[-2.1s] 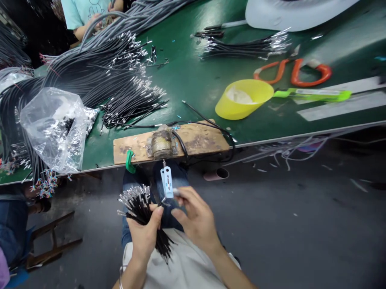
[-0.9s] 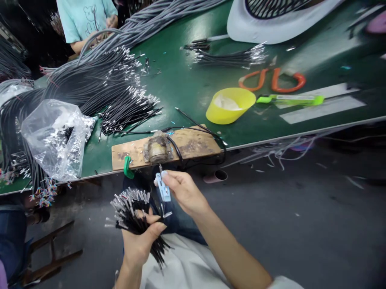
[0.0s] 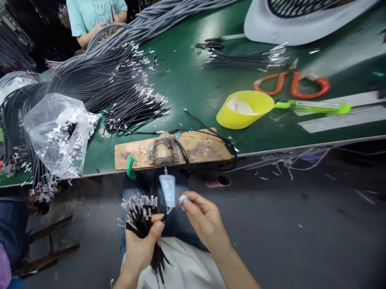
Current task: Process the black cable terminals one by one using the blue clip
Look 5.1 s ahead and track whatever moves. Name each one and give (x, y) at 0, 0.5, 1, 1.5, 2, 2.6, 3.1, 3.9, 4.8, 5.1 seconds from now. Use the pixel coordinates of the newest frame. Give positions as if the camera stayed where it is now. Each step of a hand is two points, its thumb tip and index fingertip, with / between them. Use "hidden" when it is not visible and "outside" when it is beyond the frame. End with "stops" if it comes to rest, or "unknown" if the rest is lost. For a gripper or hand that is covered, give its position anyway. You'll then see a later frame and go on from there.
bundle of short black cables: (147, 230) (152, 231) (151, 229) (153, 232) (148, 223) (143, 217) (149, 232) (151, 232) (154, 232) (151, 227)
left hand: (161, 221)/(163, 218) (167, 221)/(167, 222) (160, 216)/(164, 226) (168, 220)/(167, 231) (173, 222)/(169, 225) (167, 212)/(166, 216) (158, 218)/(162, 231) (167, 223)/(166, 226) (171, 224)/(164, 230) (170, 221)/(168, 220)
right hand: (182, 198)/(179, 202) (160, 211)/(160, 221) (169, 208)/(164, 219) (174, 212)/(172, 219) (169, 203)/(169, 208) (173, 172)/(156, 180) (176, 205)/(168, 214) (164, 208)/(168, 222) (171, 213)/(169, 219) (172, 211)/(166, 217)

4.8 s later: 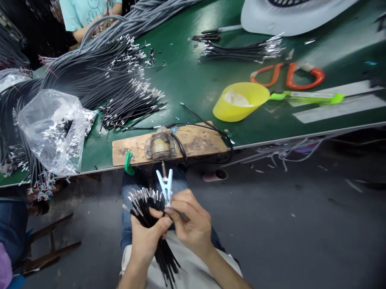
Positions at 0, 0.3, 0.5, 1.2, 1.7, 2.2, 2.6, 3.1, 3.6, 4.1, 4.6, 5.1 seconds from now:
bundle of short black cables: (153, 226) (150, 220) (149, 220) (146, 214) (150, 225) (148, 227) (151, 227) (148, 220) (144, 217) (148, 219) (150, 224) (157, 235)
left hand: (170, 217)/(164, 223) (168, 214)/(167, 214) (169, 217)/(165, 217) (165, 208)/(163, 209) (165, 214)/(167, 207) (155, 210)/(160, 221) (164, 215)/(161, 226) (168, 216)/(167, 216) (159, 209)/(153, 208) (164, 212)/(156, 210) (164, 213)/(164, 210) (169, 226)/(168, 225)
right hand: (169, 206)/(168, 213) (171, 204)/(165, 210) (171, 194)/(167, 198) (175, 168)/(158, 178) (164, 205)/(164, 209) (163, 203)/(159, 215) (166, 203)/(166, 213) (167, 204)/(169, 209) (169, 167)/(155, 175) (182, 169)/(164, 175) (160, 210)/(163, 216) (159, 217)/(162, 226)

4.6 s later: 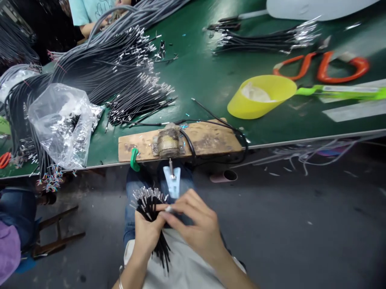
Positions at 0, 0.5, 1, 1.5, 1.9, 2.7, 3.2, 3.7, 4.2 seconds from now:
bundle of short black cables: (153, 220) (159, 231) (156, 226) (156, 226) (154, 221) (147, 213) (147, 221) (153, 227) (154, 226)
left hand: (168, 210)/(168, 207) (173, 223)/(172, 223) (163, 210)/(167, 218) (171, 214)/(167, 220) (173, 215)/(171, 215) (168, 204)/(168, 205) (169, 213)/(165, 211) (168, 217)/(167, 220) (161, 208)/(163, 220)
right hand: (164, 207)/(167, 213) (163, 214)/(165, 223) (170, 199)/(166, 207) (171, 202)/(174, 213) (174, 208)/(178, 213) (167, 166)/(170, 179) (192, 173)/(192, 190) (166, 204)/(167, 216) (168, 201)/(165, 212)

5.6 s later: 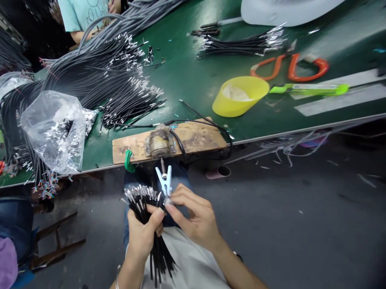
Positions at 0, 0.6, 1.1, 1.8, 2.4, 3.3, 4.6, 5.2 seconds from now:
bundle of short black cables: (151, 224) (150, 225) (145, 222) (150, 225) (141, 219) (143, 219) (153, 225) (145, 219)
left hand: (160, 205)/(160, 219) (161, 208)/(161, 218) (159, 208)/(157, 211) (157, 206)/(156, 216) (161, 215)/(158, 216) (159, 210)/(160, 211) (160, 210)/(159, 223) (165, 214)/(159, 213)
right hand: (168, 202)/(170, 213) (166, 202)/(165, 199) (173, 199)/(173, 204) (165, 199)/(165, 201) (171, 168)/(167, 179) (178, 179)/(171, 185) (162, 199)/(166, 212) (166, 185)/(165, 193)

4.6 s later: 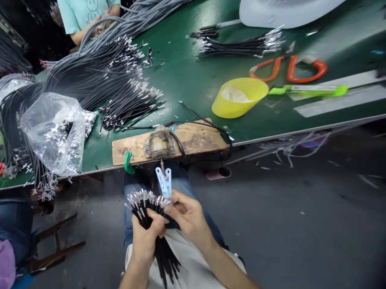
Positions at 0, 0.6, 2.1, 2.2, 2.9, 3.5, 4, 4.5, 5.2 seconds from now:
bundle of short black cables: (153, 227) (146, 221) (151, 227) (150, 228) (152, 228) (152, 227) (155, 225) (148, 220) (144, 215)
left hand: (161, 212)/(159, 225) (165, 217)/(160, 215) (164, 213)/(164, 216) (160, 212)/(163, 216) (157, 206)/(161, 215) (158, 206)/(161, 217) (164, 209)/(163, 220) (167, 212)/(166, 213) (164, 204)/(162, 204)
right hand: (163, 201)/(167, 214) (167, 187)/(166, 195) (158, 202)/(163, 214) (159, 200)/(165, 214) (165, 200)/(164, 214) (166, 201)/(164, 213) (164, 199)/(166, 206) (174, 204)/(171, 209) (167, 164)/(155, 175)

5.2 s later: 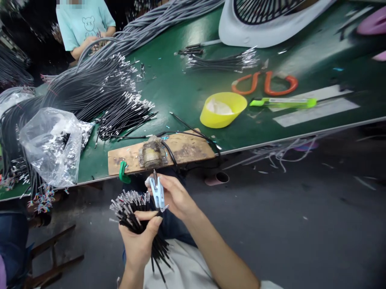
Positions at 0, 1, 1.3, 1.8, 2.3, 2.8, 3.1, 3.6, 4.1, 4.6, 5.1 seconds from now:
bundle of short black cables: (139, 226) (148, 225) (147, 226) (148, 233) (149, 235) (143, 229) (138, 232) (142, 228) (148, 241) (147, 240) (147, 237)
left hand: (158, 214)/(157, 214) (153, 213)/(156, 208) (157, 216)/(163, 218) (155, 216)/(159, 224) (159, 219)/(164, 232) (162, 222)/(162, 223) (158, 227)/(153, 225) (160, 220)/(154, 220) (161, 223)/(165, 222) (151, 219)/(160, 231) (160, 222)/(162, 233)
right hand: (159, 175)/(149, 185) (167, 222)/(160, 236) (164, 211)/(164, 213) (159, 211)/(158, 223) (158, 211)/(163, 224) (159, 213)/(163, 216) (157, 178)/(156, 190) (175, 177)/(162, 185) (155, 216)/(156, 220) (160, 214)/(156, 225) (159, 210)/(162, 222)

